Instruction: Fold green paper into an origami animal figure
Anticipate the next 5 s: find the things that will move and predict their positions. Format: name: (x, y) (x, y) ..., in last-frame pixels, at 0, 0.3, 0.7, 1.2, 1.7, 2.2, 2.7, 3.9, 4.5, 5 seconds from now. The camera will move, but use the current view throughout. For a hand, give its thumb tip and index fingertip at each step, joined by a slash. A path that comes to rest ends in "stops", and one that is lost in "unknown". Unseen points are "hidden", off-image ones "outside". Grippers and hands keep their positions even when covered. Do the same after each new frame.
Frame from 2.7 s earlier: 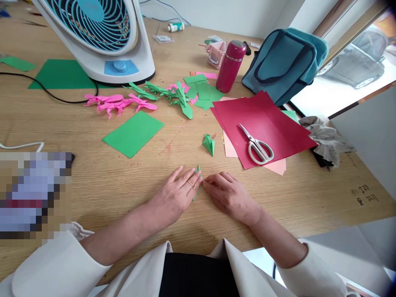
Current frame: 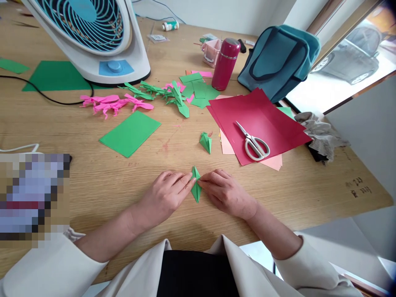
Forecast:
left hand: (185, 188)/(196, 180) (193, 200)/(197, 180) (194, 210)/(196, 180) (193, 213)/(197, 179) (194, 212)/(199, 180) (190, 211)/(199, 183) (186, 205)/(198, 188) (185, 205)/(195, 200) (184, 205)/(196, 201) (180, 206)/(195, 202)
right hand: (208, 189)/(197, 186) (207, 190)/(198, 186) (207, 191)/(198, 187) (206, 189)/(197, 187) (206, 190)/(197, 187) (211, 191)/(198, 188) (210, 190)/(200, 191) (208, 198)/(203, 198) (207, 201)/(203, 199) (208, 205)/(202, 206)

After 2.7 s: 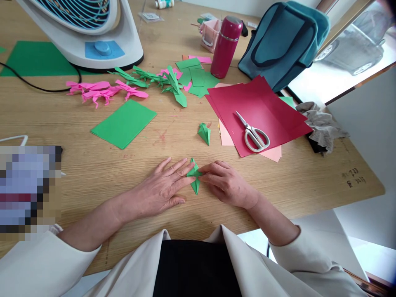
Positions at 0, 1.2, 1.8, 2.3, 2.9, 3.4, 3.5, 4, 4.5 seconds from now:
left hand: (184, 197)/(196, 180) (184, 197)/(194, 192) (182, 197)/(194, 193) (178, 197)/(194, 194) (175, 196)/(195, 195) (179, 199)/(195, 189) (181, 202)/(196, 189) (185, 195)/(194, 186) (193, 169)/(188, 172)
right hand: (209, 182)/(198, 182) (206, 190)/(202, 190) (206, 192)/(201, 190) (207, 196)/(201, 197) (209, 195)/(199, 197) (211, 196)/(199, 198) (211, 197)/(200, 199) (214, 178)/(206, 178) (211, 173)/(206, 169)

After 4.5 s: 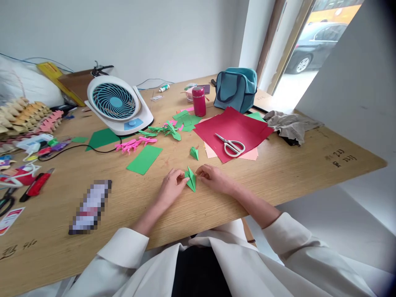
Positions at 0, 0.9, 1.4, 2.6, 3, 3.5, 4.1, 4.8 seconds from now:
slender green origami paper piece: (191, 179) (194, 179) (200, 175) (193, 178) (187, 167) (189, 162) (188, 161) (187, 170)
left hand: (187, 178)/(184, 180) (199, 176)/(193, 181) (204, 166)/(199, 172) (194, 167)/(190, 174) (185, 153)/(184, 163) (189, 158)/(184, 165) (189, 159)/(186, 163) (188, 169)/(189, 169)
right hand: (201, 178)/(197, 176) (193, 183)/(200, 185) (195, 175)/(203, 183) (187, 177)/(197, 184) (183, 164)/(198, 167) (188, 157)/(198, 166) (189, 159)/(195, 167) (193, 174)/(190, 171)

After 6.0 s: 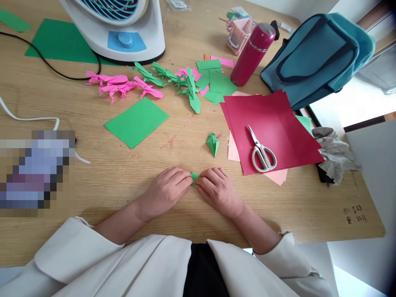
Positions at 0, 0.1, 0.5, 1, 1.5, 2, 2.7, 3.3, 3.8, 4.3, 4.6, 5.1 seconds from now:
right hand: (197, 184)/(199, 186) (197, 184)/(199, 186) (195, 185)/(198, 187) (196, 185)/(197, 186) (196, 184)/(197, 185) (200, 184)/(200, 185) (203, 181)/(203, 185) (204, 181)/(205, 184) (203, 180)/(206, 184) (209, 178)/(211, 184) stops

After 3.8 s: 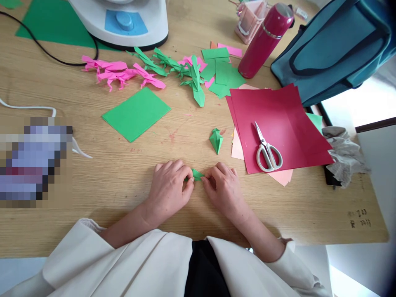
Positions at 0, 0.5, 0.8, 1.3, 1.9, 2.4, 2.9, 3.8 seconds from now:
right hand: (204, 177)/(208, 181) (210, 176)/(212, 182) (211, 177)/(214, 182) (211, 176)/(213, 180) (204, 184)/(196, 184) (204, 184)/(194, 183) (202, 189)/(190, 184) (199, 191)/(189, 181)

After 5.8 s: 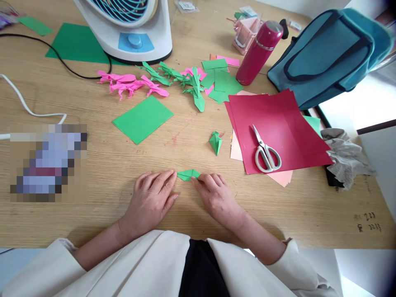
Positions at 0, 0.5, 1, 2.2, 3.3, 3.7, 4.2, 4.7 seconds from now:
slender green origami paper piece: (188, 175) (189, 174) (190, 173) (202, 157) (203, 157) stops
left hand: (175, 192)/(179, 176) (185, 195)/(192, 184) (186, 195)/(191, 181) (204, 163)/(202, 156) (206, 163)/(199, 165) stops
right hand: (200, 189)/(191, 180) (211, 186)/(198, 179) (207, 188)/(196, 182) (205, 160)/(205, 155) (205, 161)/(211, 161) (206, 160)/(212, 163) (208, 156)/(211, 161) (209, 156)/(213, 161)

